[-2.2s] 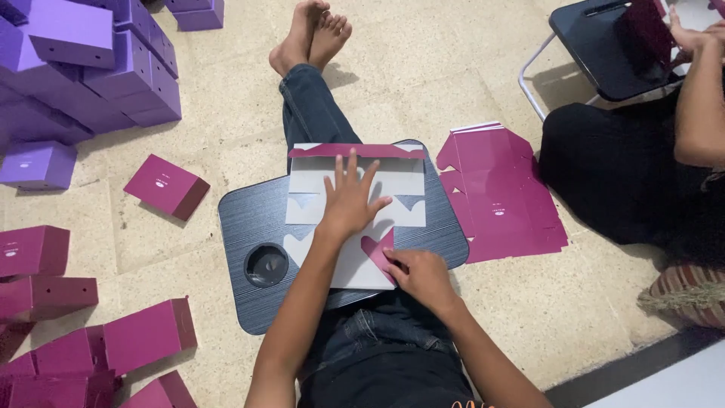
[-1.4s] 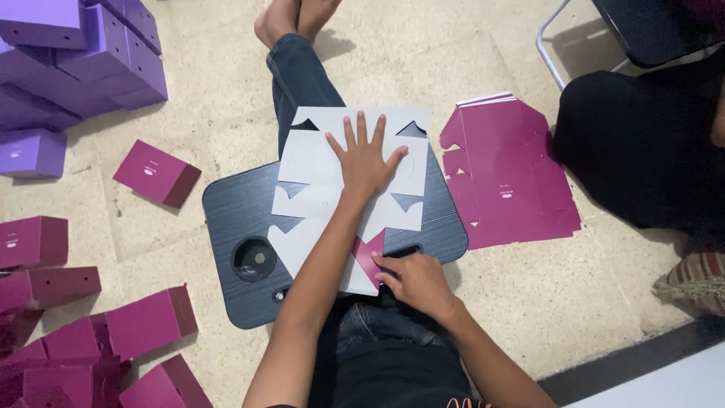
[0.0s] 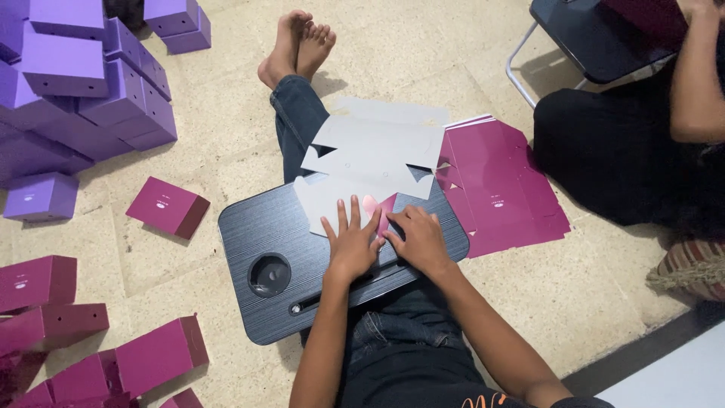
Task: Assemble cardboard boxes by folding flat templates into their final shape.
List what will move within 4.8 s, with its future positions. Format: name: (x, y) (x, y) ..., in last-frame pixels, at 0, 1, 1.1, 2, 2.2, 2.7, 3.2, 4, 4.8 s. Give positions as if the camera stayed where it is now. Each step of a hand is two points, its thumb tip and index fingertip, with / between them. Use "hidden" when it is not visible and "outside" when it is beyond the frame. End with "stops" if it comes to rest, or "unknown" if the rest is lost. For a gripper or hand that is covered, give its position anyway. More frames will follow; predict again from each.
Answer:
magenta and white cardboard box template: (372, 164) (369, 168) (369, 167) (365, 168) (365, 168) (365, 167) (365, 168) (365, 167) (350, 172)
left hand: (384, 240)/(379, 209) (384, 244)/(374, 206) (383, 243)/(373, 207) (382, 242)/(372, 206) (380, 244)/(372, 209) (379, 232)/(370, 213) (382, 236)/(369, 213) (383, 235)/(370, 213) (375, 231)/(358, 206)
right hand: (384, 233)/(387, 217) (384, 231)/(397, 234) (384, 229)/(396, 231) (383, 199)/(398, 206) (388, 195)/(399, 204) (387, 195)/(398, 204) (383, 203)/(395, 209) (381, 209)/(392, 211) (393, 202)/(401, 196)

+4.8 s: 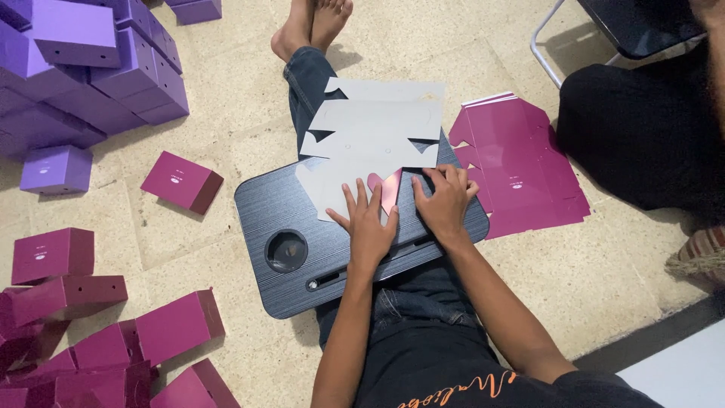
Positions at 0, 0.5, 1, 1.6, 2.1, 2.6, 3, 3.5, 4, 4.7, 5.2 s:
magenta and white cardboard box template: (372, 147) (378, 145) (387, 144) (387, 138) (387, 139) (384, 139) (385, 138) (386, 140) (387, 141) (393, 146) (391, 154)
left hand: (397, 208)/(380, 183) (399, 215)/(384, 190) (402, 215)/(389, 194) (401, 173)/(401, 152) (399, 173)/(401, 153) (398, 172)/(400, 152) (397, 171)/(399, 152) (403, 176)/(399, 153) (412, 182)/(399, 153) (411, 162)/(396, 163) (411, 165)/(399, 140)
right hand: (415, 179)/(424, 173) (406, 184)/(417, 172) (396, 197)/(407, 170) (395, 196)/(404, 171) (392, 196)/(403, 161) (394, 197)/(400, 167) (392, 208)/(393, 179) (379, 254)/(378, 214) (381, 261)/(377, 227) (358, 287)/(362, 262) (403, 251)/(402, 230)

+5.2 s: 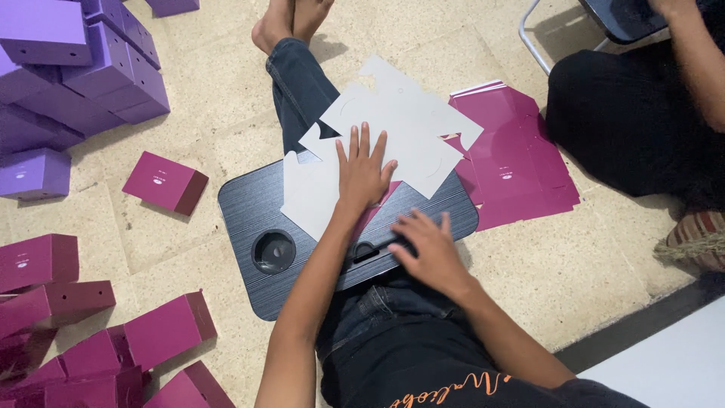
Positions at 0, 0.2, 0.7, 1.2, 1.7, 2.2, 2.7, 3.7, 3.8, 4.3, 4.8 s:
left hand: (397, 160)/(384, 135) (397, 161)/(385, 136) (396, 163)/(384, 138) (385, 159)/(385, 138) (385, 158)/(384, 138) (385, 160)/(384, 139) (384, 160)/(384, 140) (375, 160)/(377, 125) (374, 157)/(375, 125) (391, 163)/(394, 142) (391, 163)/(394, 142)
right hand: (391, 249)/(390, 228) (414, 237)/(425, 212) (396, 240)/(417, 197) (391, 231)/(419, 180) (395, 225)/(426, 176) (393, 208)/(417, 172) (436, 184)/(439, 168) (378, 209)/(391, 173) (379, 209)/(392, 173) (377, 209)/(393, 171) (372, 208)/(418, 143)

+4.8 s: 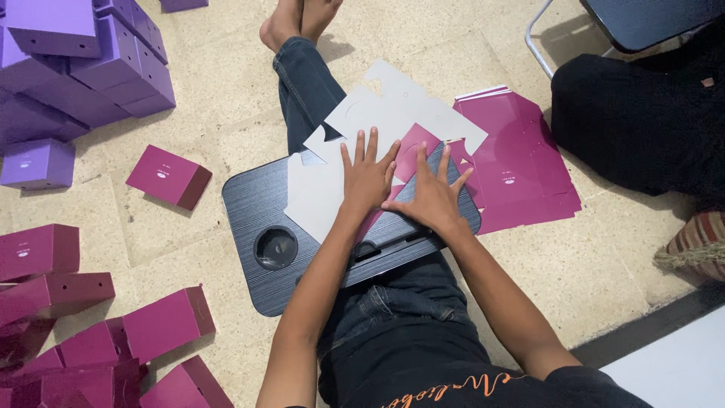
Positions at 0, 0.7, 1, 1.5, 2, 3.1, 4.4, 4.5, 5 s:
magenta and white cardboard box template: (379, 154) (377, 154) (377, 154) (375, 153) (377, 154) (377, 155) (373, 159) (368, 162) (355, 176)
left hand: (396, 163)/(399, 142) (394, 163)/(399, 144) (393, 163)/(397, 144) (392, 162)/(398, 149) (400, 166)/(399, 149) (390, 163)/(398, 148) (401, 183)/(395, 150) (396, 185)/(390, 153) (380, 205)/(379, 171)
right hand: (376, 207)/(423, 144) (390, 191)/(436, 125) (388, 189)/(429, 133) (362, 230)/(381, 184) (358, 251)/(382, 198) (390, 181)/(427, 136) (377, 261)/(393, 216) (394, 246)/(424, 204) (407, 229)/(441, 187)

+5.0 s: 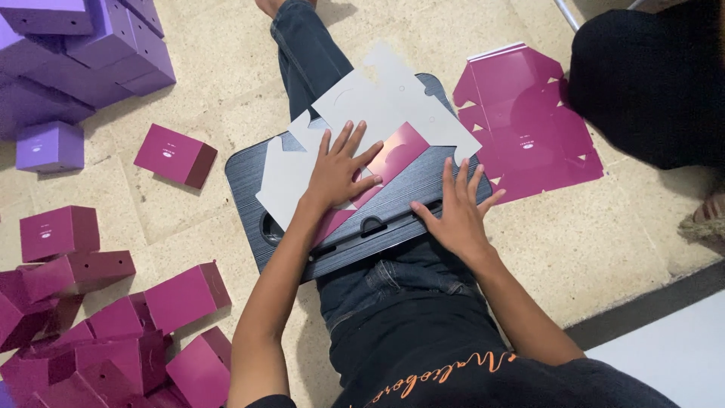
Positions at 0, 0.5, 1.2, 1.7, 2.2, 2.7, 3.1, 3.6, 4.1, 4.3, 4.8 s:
magenta and white cardboard box template: (358, 150) (351, 155) (352, 153) (351, 145) (346, 149) (343, 150) (338, 151) (338, 152) (342, 150) stops
left hand: (385, 179)/(384, 143) (381, 190)/(381, 154) (381, 188)/(382, 153) (381, 185)/(382, 151) (381, 186)/(379, 151) (380, 185)/(378, 151) (380, 185)/(375, 152) (380, 184)/(376, 151) (380, 189)/(376, 148) (374, 193)/(369, 136) (422, 233)/(406, 179)
right hand: (413, 204)/(449, 158) (419, 188)/(443, 145) (407, 183)/(422, 134) (405, 163)/(448, 108) (403, 160)/(426, 118) (383, 182)/(398, 141) (378, 187)/(411, 133) (403, 149)/(438, 100) (401, 175)/(423, 133) (410, 190)/(425, 148) (420, 217)/(430, 182)

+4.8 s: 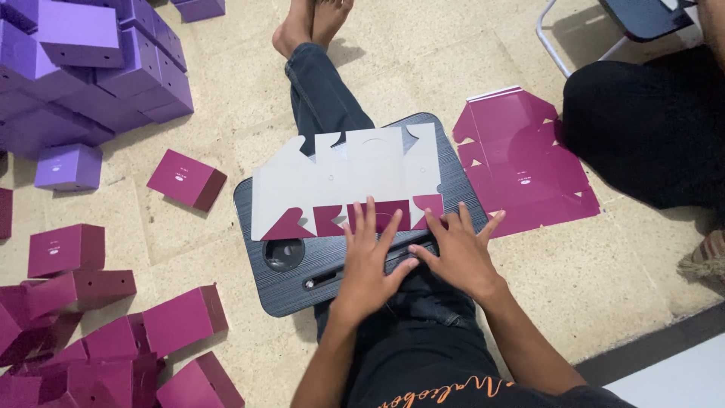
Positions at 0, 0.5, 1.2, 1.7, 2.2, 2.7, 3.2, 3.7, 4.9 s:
magenta and white cardboard box template: (347, 185) (330, 176) (340, 172) (349, 184) (344, 184) (351, 175) (369, 170) (371, 169) (367, 163)
left hand: (417, 262)/(403, 210) (409, 236)/(392, 207) (375, 226)/(374, 235) (375, 238)/(363, 255) (384, 250)/(368, 249) (380, 242)/(363, 209) (359, 228)/(349, 205) (373, 227)/(351, 205) (391, 227)/(357, 195)
right hand: (416, 247)/(427, 213) (403, 258)/(404, 207) (420, 226)/(447, 190) (427, 220)/(465, 188) (413, 230)/(410, 209) (410, 235)/(406, 214) (397, 256)/(395, 228) (381, 267)/(389, 231) (396, 259)/(395, 227)

